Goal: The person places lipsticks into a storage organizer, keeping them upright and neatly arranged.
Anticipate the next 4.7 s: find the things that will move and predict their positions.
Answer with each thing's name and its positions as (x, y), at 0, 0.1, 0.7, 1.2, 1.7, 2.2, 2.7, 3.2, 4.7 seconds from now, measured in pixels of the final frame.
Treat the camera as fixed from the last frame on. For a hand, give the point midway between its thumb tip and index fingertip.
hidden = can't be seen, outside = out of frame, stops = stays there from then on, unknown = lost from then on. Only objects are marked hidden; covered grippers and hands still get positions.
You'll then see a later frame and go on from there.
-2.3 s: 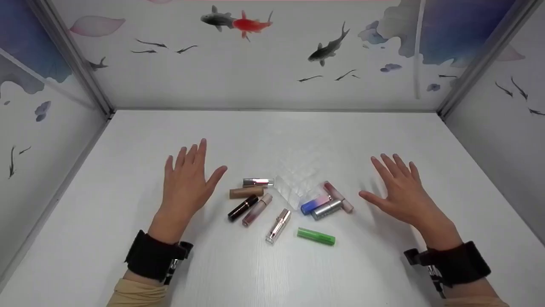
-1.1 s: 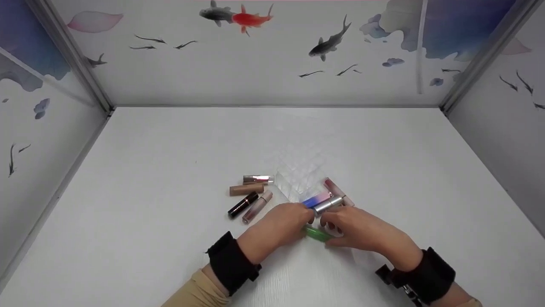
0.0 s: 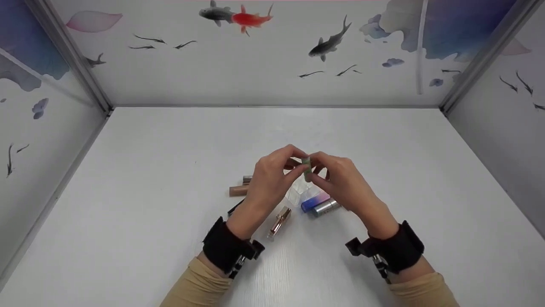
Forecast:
green lip balm tube: (307, 169) (305, 171) (301, 177) (299, 187) (297, 194) (296, 195) (296, 195) hidden (297, 192)
left hand: (311, 164) (310, 165) (307, 170) (306, 177) (305, 184) (304, 186) (301, 184) (278, 218) (274, 221)
right hand: (310, 172) (309, 170) (307, 171) (305, 179) (304, 186) (303, 187) (303, 186) (295, 203) (290, 219)

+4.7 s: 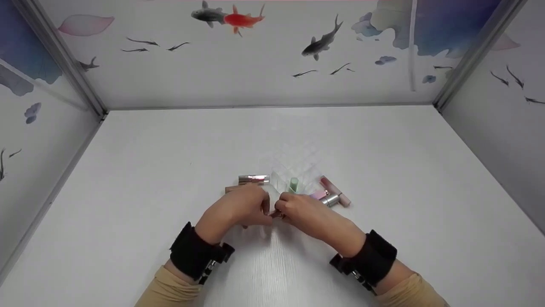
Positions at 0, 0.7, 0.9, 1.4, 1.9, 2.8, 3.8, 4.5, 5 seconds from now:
rose-gold lipstick with clear cap: (276, 214) (289, 169) (289, 160) (294, 159) (297, 162) (299, 171) stops
left hand: (270, 219) (288, 162) (292, 154) (300, 151) (302, 155) (302, 165) (302, 170) (302, 167) (317, 179)
right hand: (287, 217) (293, 177) (296, 163) (305, 154) (306, 156) (306, 167) (305, 169) (312, 173) (329, 183)

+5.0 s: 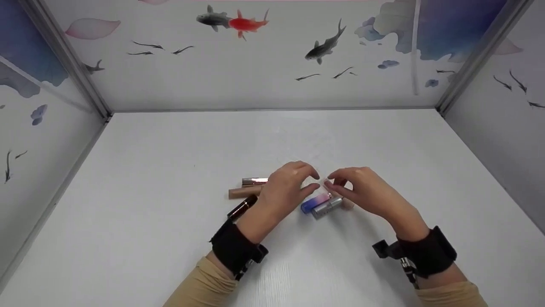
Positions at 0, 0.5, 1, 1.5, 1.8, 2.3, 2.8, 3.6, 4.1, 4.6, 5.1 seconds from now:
silver lipstick tube: (328, 206) (328, 206) (335, 207) (334, 208) (332, 208) (331, 213) (323, 187) (301, 160) (292, 169) (291, 174) (290, 176)
left hand: (321, 182) (330, 199) (327, 212) (325, 210) (321, 210) (327, 217) (324, 185) (303, 163) (297, 160) (297, 164) (296, 166)
right hand: (332, 186) (343, 197) (340, 204) (337, 204) (335, 207) (334, 213) (330, 191) (307, 157) (299, 163) (300, 166) (299, 168)

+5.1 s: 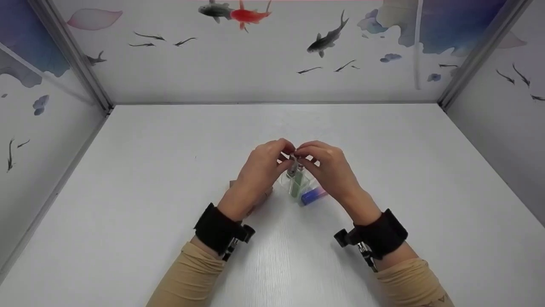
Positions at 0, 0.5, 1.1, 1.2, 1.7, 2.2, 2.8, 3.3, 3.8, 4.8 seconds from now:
silver lipstick tube: (292, 166) (291, 174) (289, 178) (289, 178) (289, 180) (291, 175) stops
left hand: (298, 157) (299, 162) (298, 167) (298, 167) (296, 169) (294, 167) (266, 181) (259, 196) (261, 198) (263, 203)
right hand: (300, 159) (300, 163) (298, 168) (298, 168) (298, 171) (298, 171) (279, 181) (270, 194) (273, 199) (277, 198)

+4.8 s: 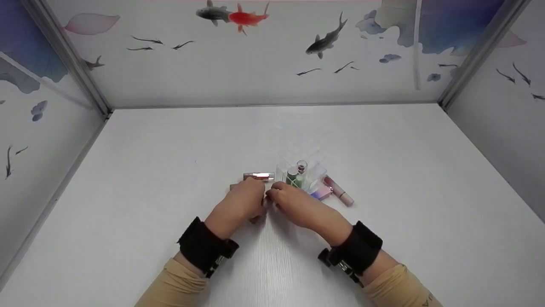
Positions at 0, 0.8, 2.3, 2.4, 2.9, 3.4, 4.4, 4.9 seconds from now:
mauve lip gloss with pale pink cap: (262, 206) (280, 174) (313, 169) (312, 169) (309, 173) (308, 177) (310, 182) (312, 182)
left hand: (263, 207) (284, 179) (316, 159) (315, 159) (315, 162) (314, 166) (315, 173) (315, 173)
right hand: (278, 201) (290, 166) (317, 157) (316, 157) (315, 162) (314, 167) (316, 172) (324, 173)

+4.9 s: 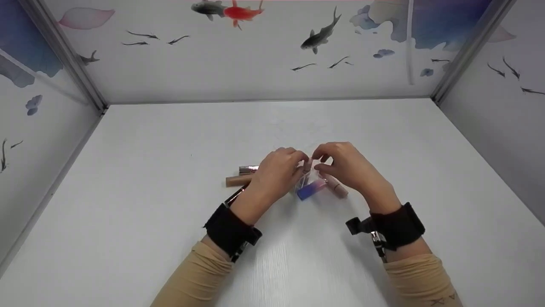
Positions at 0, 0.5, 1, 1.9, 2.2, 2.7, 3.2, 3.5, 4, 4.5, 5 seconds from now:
rose lip gloss with pale pink cap: (335, 185) (335, 185) (332, 183) (348, 180) (350, 168) (339, 138) (322, 132) (318, 144) (318, 152) (316, 155) (314, 159)
left hand: (310, 165) (315, 165) (326, 187) (345, 185) (351, 170) (343, 142) (328, 131) (325, 135) (324, 142) (322, 145) (321, 150)
right hand: (318, 165) (324, 170) (341, 185) (355, 184) (355, 168) (341, 140) (331, 134) (328, 138) (327, 144) (324, 147) (322, 154)

